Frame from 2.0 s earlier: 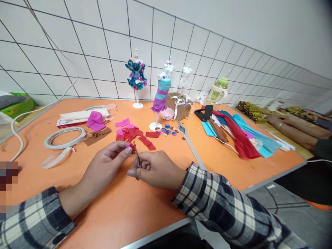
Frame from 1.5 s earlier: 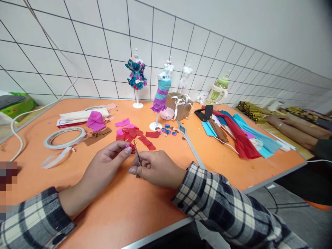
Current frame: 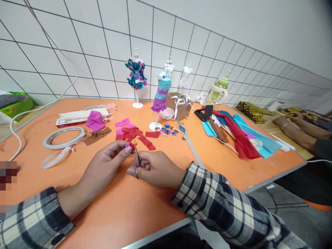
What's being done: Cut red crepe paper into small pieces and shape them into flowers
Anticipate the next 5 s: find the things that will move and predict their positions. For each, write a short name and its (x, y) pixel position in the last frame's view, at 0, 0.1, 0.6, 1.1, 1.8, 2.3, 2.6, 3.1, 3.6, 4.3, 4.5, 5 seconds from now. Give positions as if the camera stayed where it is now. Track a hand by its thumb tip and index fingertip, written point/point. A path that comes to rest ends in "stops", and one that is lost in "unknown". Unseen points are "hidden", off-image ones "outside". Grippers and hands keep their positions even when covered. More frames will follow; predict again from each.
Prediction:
small metal scissors: (137, 161) (137, 161) (138, 162) (138, 161) (146, 157) (145, 161) stops
small red and pink crepe paper flower: (131, 147) (131, 147) (131, 147) (131, 147) (130, 145) (137, 152) (139, 153) (141, 156) (139, 157) (137, 150) stops
left hand: (133, 148)/(131, 149) (133, 148)/(132, 149) (132, 147)/(131, 149) (132, 148)/(131, 150) (131, 146)/(131, 147) (139, 152)/(138, 155) (141, 155)/(140, 159) (142, 156)/(138, 162) (141, 156)/(137, 162) (138, 151)/(135, 156) (140, 153)/(136, 158) (137, 151)/(138, 155)
right hand: (124, 174)/(137, 171) (125, 174)/(138, 172) (124, 175)/(139, 172) (125, 173)/(139, 173) (145, 168)/(151, 160) (139, 155)/(142, 154) (139, 157)/(142, 156) (142, 156)/(143, 151) (191, 134)/(189, 134) (141, 145)/(137, 144) (140, 150)/(139, 148) (139, 150)/(141, 151)

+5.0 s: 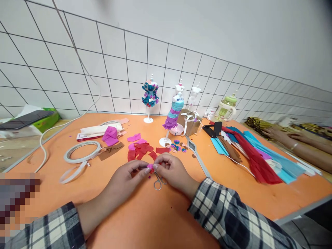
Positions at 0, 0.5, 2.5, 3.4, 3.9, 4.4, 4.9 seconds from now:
small red and pink crepe paper flower: (150, 167) (150, 169) (150, 173) (151, 173) (150, 170) (150, 172) (151, 176)
left hand: (151, 169)/(151, 173) (152, 170)/(149, 176) (152, 171)/(149, 176) (153, 173)/(151, 176) (153, 173)/(150, 178) stops
right hand: (152, 167)/(154, 168) (148, 172)/(151, 168) (215, 150)/(215, 153) (152, 175)/(152, 175) (152, 170)/(153, 172) (152, 171)/(152, 169) (151, 176)/(152, 178)

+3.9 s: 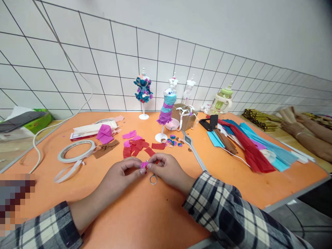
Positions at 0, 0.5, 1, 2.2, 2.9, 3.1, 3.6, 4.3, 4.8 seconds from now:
left hand: (147, 168)/(145, 173) (148, 171)/(145, 176) (147, 168)/(144, 174) (148, 168)/(144, 175) (149, 169)/(146, 173) (149, 170)/(146, 173) (148, 169)/(147, 168) (146, 170)/(144, 174) (143, 166)/(144, 166)

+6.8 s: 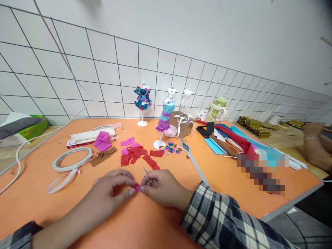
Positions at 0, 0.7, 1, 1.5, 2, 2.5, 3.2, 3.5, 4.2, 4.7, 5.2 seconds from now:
small red and pink crepe paper flower: (137, 187) (134, 185) (138, 197) (138, 197) (137, 198) (139, 191) (137, 189) (136, 186) (136, 192) (134, 188) (137, 188)
left hand: (135, 187)/(134, 190) (130, 183)/(129, 189) (130, 193)/(131, 194) (133, 195)/(134, 198) (133, 194)/(135, 199) (132, 195)/(134, 198) (135, 189)/(133, 193) (134, 187)/(132, 192) (138, 191)/(135, 196) (137, 190)/(135, 194) (139, 191)/(138, 186)
right hand: (140, 190)/(141, 191) (137, 187)/(138, 188) (147, 194)/(144, 197) (141, 192)/(141, 195) (140, 196)/(141, 197) (143, 189)/(142, 192) (136, 190)/(138, 187) (133, 193)/(138, 188) (136, 194)/(138, 192) (137, 189)/(138, 188) (138, 191)/(140, 190)

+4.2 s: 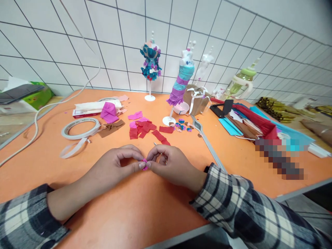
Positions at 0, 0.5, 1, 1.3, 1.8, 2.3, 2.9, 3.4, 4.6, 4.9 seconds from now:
small red and pink crepe paper flower: (145, 164) (143, 159) (146, 160) (147, 159) (149, 157) (149, 154) (147, 163) (148, 165) (149, 151) (189, 120)
left hand: (147, 163)/(145, 167) (148, 162)/(144, 165) (149, 163)/(148, 158) (147, 158)/(144, 160) (148, 160)/(144, 164) (147, 155)/(144, 158) (148, 162)/(146, 166) (147, 162)/(145, 167) (146, 159)/(147, 148) (143, 156)/(145, 154)
right hand: (146, 165)/(148, 164) (146, 161)/(148, 160) (148, 163)/(150, 162) (147, 161)/(151, 160) (145, 163)/(149, 160) (147, 157)/(149, 156) (148, 164)/(149, 162) (148, 164)/(150, 162) (149, 155)/(151, 155) (190, 123)/(188, 123)

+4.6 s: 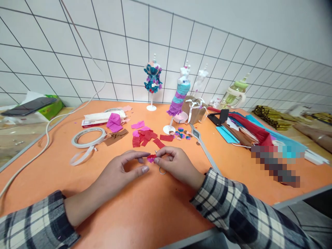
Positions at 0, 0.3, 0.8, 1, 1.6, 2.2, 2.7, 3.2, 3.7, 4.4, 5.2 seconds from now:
small red and pink crepe paper flower: (151, 158) (188, 129) stops
white tape roll: (89, 137) (89, 137) (89, 137) (89, 137) (89, 137) (89, 137) (89, 139) (81, 132) (82, 128) (70, 130) (58, 129)
bunch of red crepe paper pieces: (145, 137) (145, 137) (145, 137) (145, 137) (145, 137) (145, 137) (145, 137) (145, 137) (142, 124) (136, 132) (154, 145)
left hand: (149, 166)/(149, 156) (146, 163)/(147, 161) (139, 155)/(142, 157) (143, 160)/(148, 162) (140, 186)/(154, 170) (111, 151)/(98, 143) (104, 142)/(101, 147) (95, 133)/(95, 132) (95, 131)/(96, 130) (74, 128)/(84, 130) (72, 124)/(79, 130)
right hand: (151, 162)/(153, 162) (189, 131)/(188, 131) (199, 126)/(195, 124) (199, 129)/(194, 127) (203, 127)/(200, 128) (211, 128)/(207, 128) (172, 149)/(166, 148) (155, 133)/(160, 128) (139, 117)/(148, 113) (136, 109)/(138, 107) (150, 145)/(145, 140)

